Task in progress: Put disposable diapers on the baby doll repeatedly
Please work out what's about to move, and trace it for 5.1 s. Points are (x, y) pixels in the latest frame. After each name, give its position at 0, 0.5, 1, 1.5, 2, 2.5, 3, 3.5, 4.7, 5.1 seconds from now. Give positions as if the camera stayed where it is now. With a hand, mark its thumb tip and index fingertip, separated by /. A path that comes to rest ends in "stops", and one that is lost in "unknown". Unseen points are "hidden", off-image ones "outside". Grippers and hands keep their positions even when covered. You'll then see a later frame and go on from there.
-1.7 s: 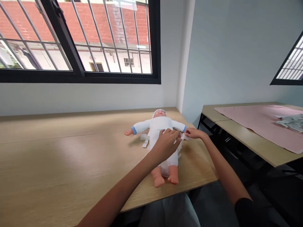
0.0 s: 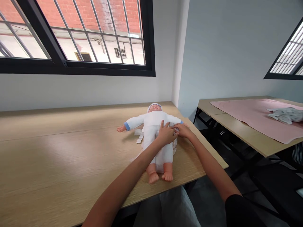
white disposable diaper: (160, 153) (160, 152) (160, 153) (160, 152) (158, 149) (159, 149) (159, 149) (158, 153) (157, 147) (157, 147)
left hand: (178, 133)/(176, 134) (178, 134)/(175, 138) (179, 134)/(174, 138) (176, 133)/(175, 135) (141, 133)/(138, 136) (134, 140)/(140, 135) (145, 131)/(145, 130) (153, 138)/(148, 132) (146, 153)/(151, 135) (145, 153)/(152, 140)
right hand: (174, 131)/(172, 129) (180, 136)/(176, 130) (178, 128)/(175, 127) (172, 134)/(169, 130) (170, 132)/(169, 130) (172, 131)/(169, 125) (172, 132)/(169, 125) (160, 146)/(159, 146) (174, 154)/(165, 156) (175, 152)/(167, 153)

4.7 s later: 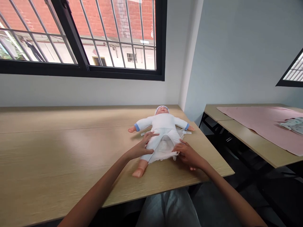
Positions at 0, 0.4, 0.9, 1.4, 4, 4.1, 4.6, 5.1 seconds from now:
white disposable diaper: (164, 147) (164, 147) (167, 146) (165, 129) (162, 131) (161, 129) stops
left hand: (154, 151)/(159, 135) (154, 152)/(160, 140) (156, 149)/(163, 148) (160, 127)/(157, 133) (175, 124)/(177, 123) (179, 127)/(180, 125) (179, 130)/(178, 129) (179, 130)/(177, 129)
right hand: (180, 155)/(172, 156) (181, 153)/(173, 154) (178, 149)/(174, 147) (173, 118)/(171, 120) (178, 125)/(180, 124) (179, 128)/(181, 126) (181, 142)/(178, 137) unknown

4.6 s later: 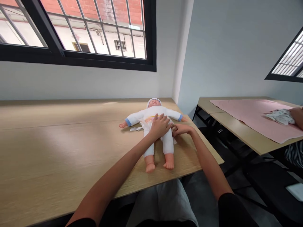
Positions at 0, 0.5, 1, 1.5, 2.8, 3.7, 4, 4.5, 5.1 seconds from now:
left hand: (171, 123)/(170, 123) (171, 123)/(169, 123) (171, 124)/(169, 123) (172, 124)/(170, 123) (173, 125)/(173, 116) (168, 125)/(169, 127) stops

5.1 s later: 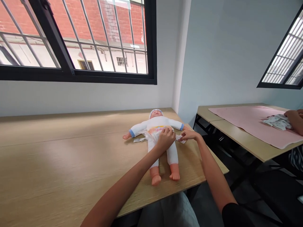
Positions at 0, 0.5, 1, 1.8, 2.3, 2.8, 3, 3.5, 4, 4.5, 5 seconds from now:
left hand: (173, 135)/(173, 136) (179, 139)/(178, 131) (176, 136)/(175, 135) (176, 137)/(176, 136) (178, 137)/(172, 130) unknown
right hand: (179, 142)/(181, 140) (178, 131)/(177, 127) (178, 123)/(180, 121) (164, 124)/(162, 123) (174, 119)/(173, 122) (177, 120)/(175, 122) (170, 122)/(169, 125) (151, 134)/(150, 131) (151, 135)/(151, 130) (157, 132)/(155, 122) (178, 124)/(177, 125)

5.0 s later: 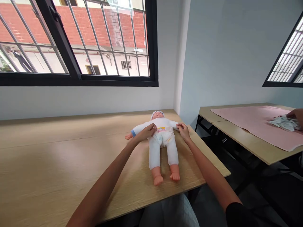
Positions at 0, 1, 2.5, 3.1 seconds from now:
right hand: (178, 126)/(177, 126) (169, 130)/(168, 128) unknown

